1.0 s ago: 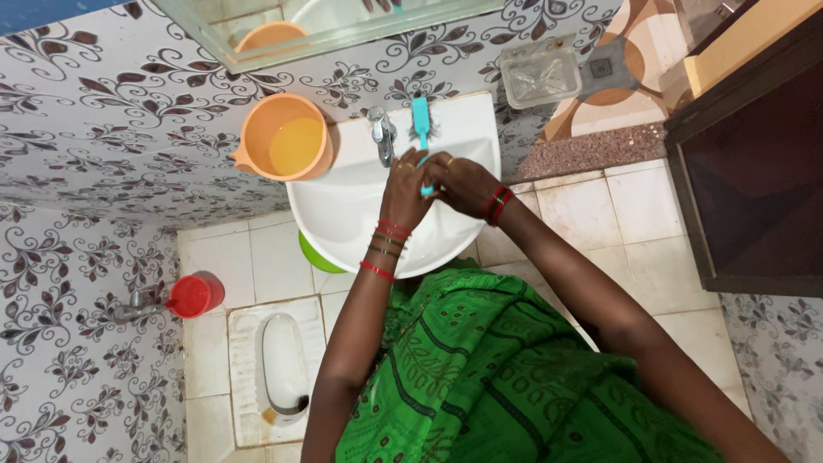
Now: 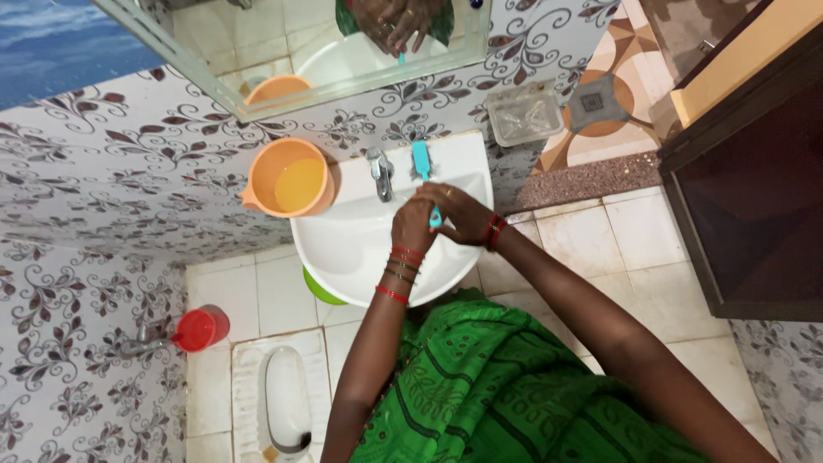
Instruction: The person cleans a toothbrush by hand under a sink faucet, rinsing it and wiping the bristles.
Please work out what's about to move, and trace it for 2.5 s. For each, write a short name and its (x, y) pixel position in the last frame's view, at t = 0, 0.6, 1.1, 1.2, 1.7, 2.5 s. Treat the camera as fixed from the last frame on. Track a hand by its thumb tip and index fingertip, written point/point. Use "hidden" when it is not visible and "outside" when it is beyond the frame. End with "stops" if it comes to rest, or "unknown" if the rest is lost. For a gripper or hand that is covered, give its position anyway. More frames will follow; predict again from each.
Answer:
turquoise scrub brush: (427, 180) (428, 176) (440, 174) (444, 189) (437, 188) (436, 174)
left hand: (434, 221)/(431, 211) (438, 216)/(435, 205) (446, 218)/(442, 207) (449, 237)/(445, 223) (446, 237)/(439, 227) (443, 223)/(440, 215)
right hand: (430, 232)/(418, 195) (433, 228)/(421, 193) (439, 233)/(425, 201) (443, 249)/(427, 215) (436, 246)/(421, 215) (433, 229)/(422, 196)

